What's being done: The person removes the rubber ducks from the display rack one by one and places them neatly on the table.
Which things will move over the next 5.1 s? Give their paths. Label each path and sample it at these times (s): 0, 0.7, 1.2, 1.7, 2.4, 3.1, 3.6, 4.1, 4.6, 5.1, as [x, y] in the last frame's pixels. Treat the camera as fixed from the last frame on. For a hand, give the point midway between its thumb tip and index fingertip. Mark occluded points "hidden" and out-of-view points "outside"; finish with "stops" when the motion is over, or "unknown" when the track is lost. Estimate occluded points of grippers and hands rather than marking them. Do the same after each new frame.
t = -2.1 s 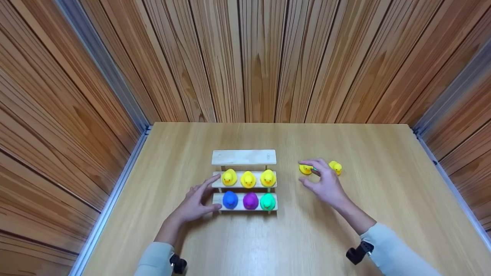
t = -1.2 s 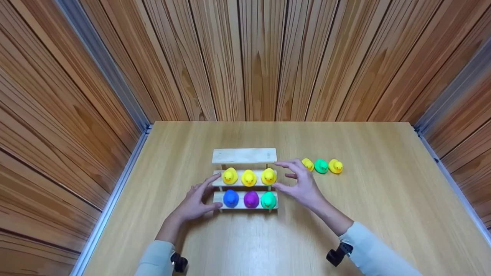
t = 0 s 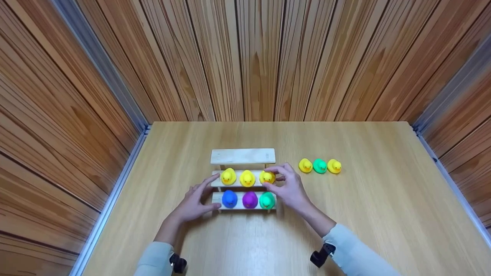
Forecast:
yellow rubber duck: [267, 178] [268, 178] [269, 177] [279, 175] [296, 172] [305, 174] [308, 178] stops
right hand: [267, 178] [269, 178] [270, 178] [281, 176] [298, 173] [308, 174] [311, 178] stops

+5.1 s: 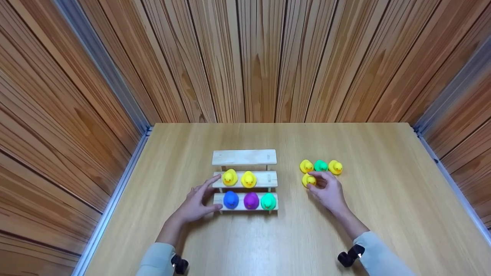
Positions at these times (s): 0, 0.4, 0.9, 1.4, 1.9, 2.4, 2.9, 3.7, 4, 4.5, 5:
right hand: [312, 181] [313, 175] [306, 172] [292, 172] [276, 176] [265, 178] [254, 178] [248, 181] [249, 181] [249, 181] [254, 180]

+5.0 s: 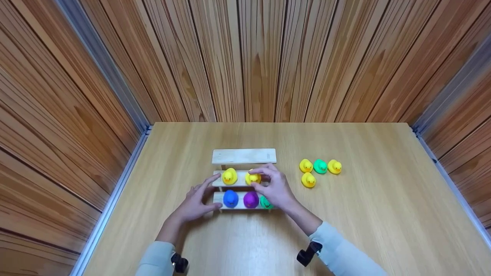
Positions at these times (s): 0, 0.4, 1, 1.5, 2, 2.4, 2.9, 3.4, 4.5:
yellow rubber duck: [252, 179] [259, 176] [272, 172] [286, 169] [302, 167] [313, 167] [322, 171] [323, 176] [324, 180]
right hand: [253, 179] [260, 178] [274, 174] [288, 171] [305, 168] [317, 167] [325, 171] [328, 176] [328, 181]

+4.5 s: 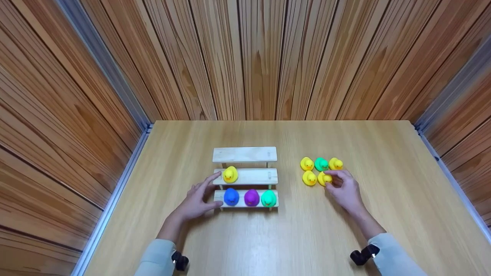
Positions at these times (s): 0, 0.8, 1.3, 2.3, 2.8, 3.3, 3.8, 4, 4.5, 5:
right hand: [329, 179] [329, 174] [320, 173] [292, 175] [280, 175] [264, 177] [253, 177] [249, 177] [238, 175] [230, 175]

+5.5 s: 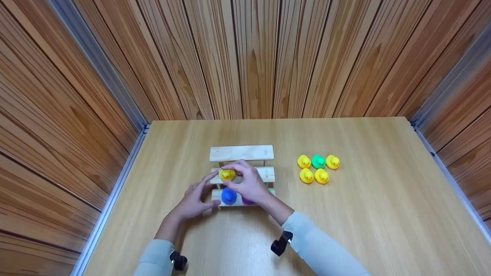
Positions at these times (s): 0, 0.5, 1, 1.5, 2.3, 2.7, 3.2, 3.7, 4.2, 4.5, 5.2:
yellow rubber duck: [227, 175] [227, 175] [227, 175] [228, 177] [230, 174] [234, 171] [242, 169] [256, 167] [267, 167] [275, 166] [299, 166]
right hand: [226, 176] [228, 178] [228, 177] [228, 178] [231, 174] [235, 172] [242, 170] [256, 168] [269, 168] [277, 168] [302, 168]

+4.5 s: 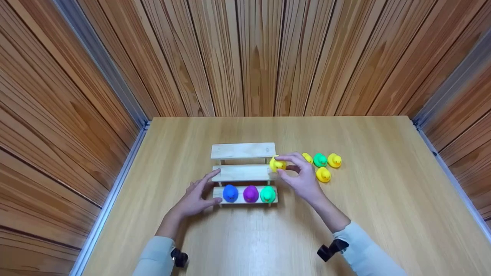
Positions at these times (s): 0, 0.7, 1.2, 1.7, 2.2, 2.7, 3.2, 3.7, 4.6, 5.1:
yellow rubber duck: [277, 164] [301, 164] [313, 165] [327, 167] [339, 168] [341, 170] [338, 174] stops
right hand: [279, 166] [304, 167] [318, 167] [330, 168] [343, 168] stops

